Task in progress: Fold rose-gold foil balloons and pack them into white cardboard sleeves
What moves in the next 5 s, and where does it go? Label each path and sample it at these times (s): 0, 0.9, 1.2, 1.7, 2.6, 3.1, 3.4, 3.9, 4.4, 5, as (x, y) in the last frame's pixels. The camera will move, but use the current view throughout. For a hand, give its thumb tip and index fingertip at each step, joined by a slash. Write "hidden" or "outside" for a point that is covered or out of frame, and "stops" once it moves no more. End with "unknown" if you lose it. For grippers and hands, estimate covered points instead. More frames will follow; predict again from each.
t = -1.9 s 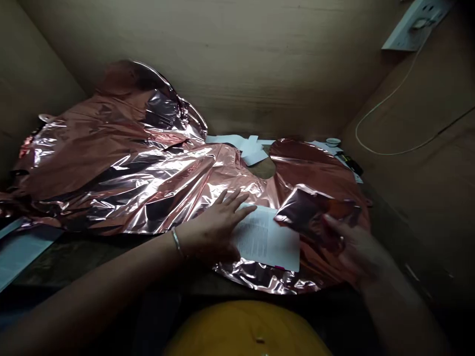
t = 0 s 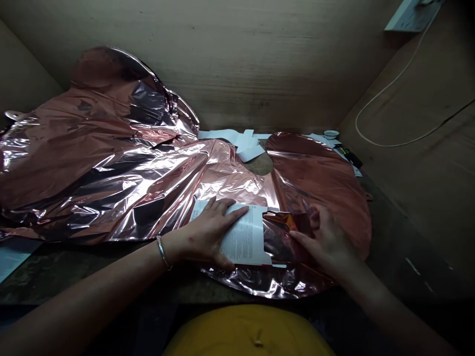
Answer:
white printed cardboard sleeve: (236, 234) (244, 240) (246, 242) (245, 224) (241, 223) (241, 222) (241, 222) (240, 221) (240, 226) (242, 220)
left hand: (234, 271)/(250, 209) (238, 276)/(258, 212) (235, 276)/(257, 219) (235, 259)/(246, 234) (223, 257)/(232, 245) stops
right hand: (292, 230)/(298, 209) (255, 236)/(257, 239) (273, 216)/(274, 216) (268, 253)/(256, 245) (240, 247)/(232, 244) (244, 252)/(232, 251) (246, 252)/(233, 249) (237, 245)/(235, 249) (247, 237)/(249, 242) (237, 245)/(233, 247)

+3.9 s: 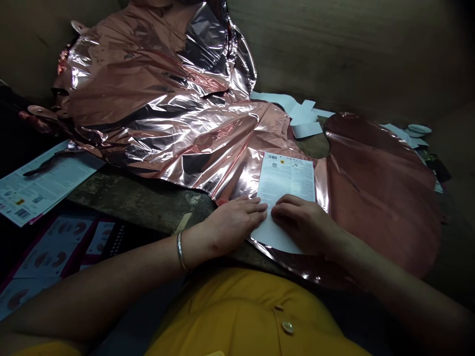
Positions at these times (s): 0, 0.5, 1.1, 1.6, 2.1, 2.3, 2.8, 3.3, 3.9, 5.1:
white printed cardboard sleeve: (286, 196) (286, 200) (287, 195) (287, 197) (290, 200) (288, 201) (288, 198) (287, 194) (308, 194) (331, 211)
left hand: (261, 223)/(268, 215) (262, 224)/(268, 216) (264, 223)/(269, 216) (262, 223)/(269, 216) (261, 227)/(271, 220) (267, 235)/(274, 226) (276, 239)/(278, 235) (271, 221)/(267, 197) (317, 244)/(307, 218) (342, 240)/(329, 222)
right hand: (277, 217)/(273, 220) (293, 213)/(295, 218) (276, 217)/(270, 218) (281, 217)/(270, 212) (379, 271)/(371, 256) (297, 254)/(295, 221) (304, 249)/(296, 239) (302, 229)/(309, 228) (350, 221)/(332, 216) unknown

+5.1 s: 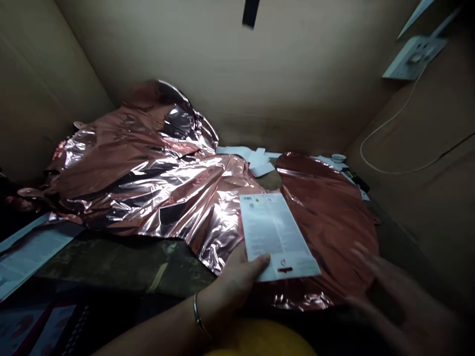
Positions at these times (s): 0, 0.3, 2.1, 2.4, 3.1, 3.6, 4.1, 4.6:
white printed cardboard sleeve: (275, 233) (273, 203) (258, 155) stops
large rose-gold foil balloon: (137, 158) (137, 158) (161, 153) (241, 180) (284, 230) (261, 221) (271, 216) (269, 214)
left hand: (280, 255)/(280, 242) (252, 229)/(252, 216) (198, 191)/(206, 189) (260, 267)/(305, 240) (258, 234)/(261, 210) (237, 187)/(232, 182) (278, 160)/(274, 156) (288, 152)/(285, 149)

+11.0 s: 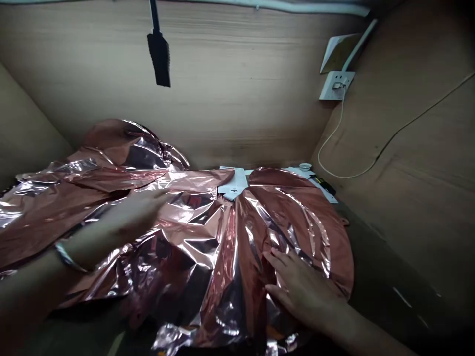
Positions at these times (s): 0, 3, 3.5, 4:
large rose-gold foil balloon: (234, 252) (250, 255) (231, 253) (209, 255)
left hand: (167, 208)/(184, 198) (241, 271)/(245, 244) unknown

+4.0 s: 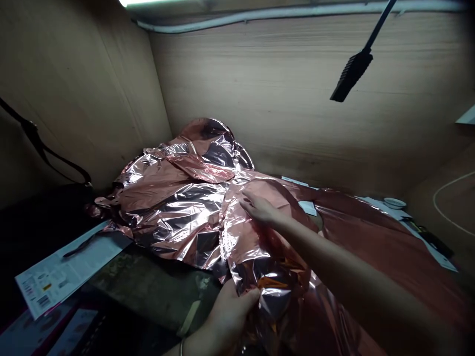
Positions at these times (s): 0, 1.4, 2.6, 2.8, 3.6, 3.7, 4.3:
large rose-gold foil balloon: (282, 262) (289, 266) (292, 268) (290, 269) (293, 270) (294, 267) (299, 274)
left hand: (269, 287)/(267, 282) (271, 287)/(266, 287) (267, 290)/(260, 293) (273, 311)/(259, 305) (281, 339)/(265, 313) (275, 328)/(265, 310) (258, 330)/(252, 305)
right hand: (241, 202)/(238, 197) (293, 218)/(301, 222) (299, 229)/(302, 229) (300, 229)/(303, 230) (307, 231)/(314, 235) (309, 231)/(315, 234) unknown

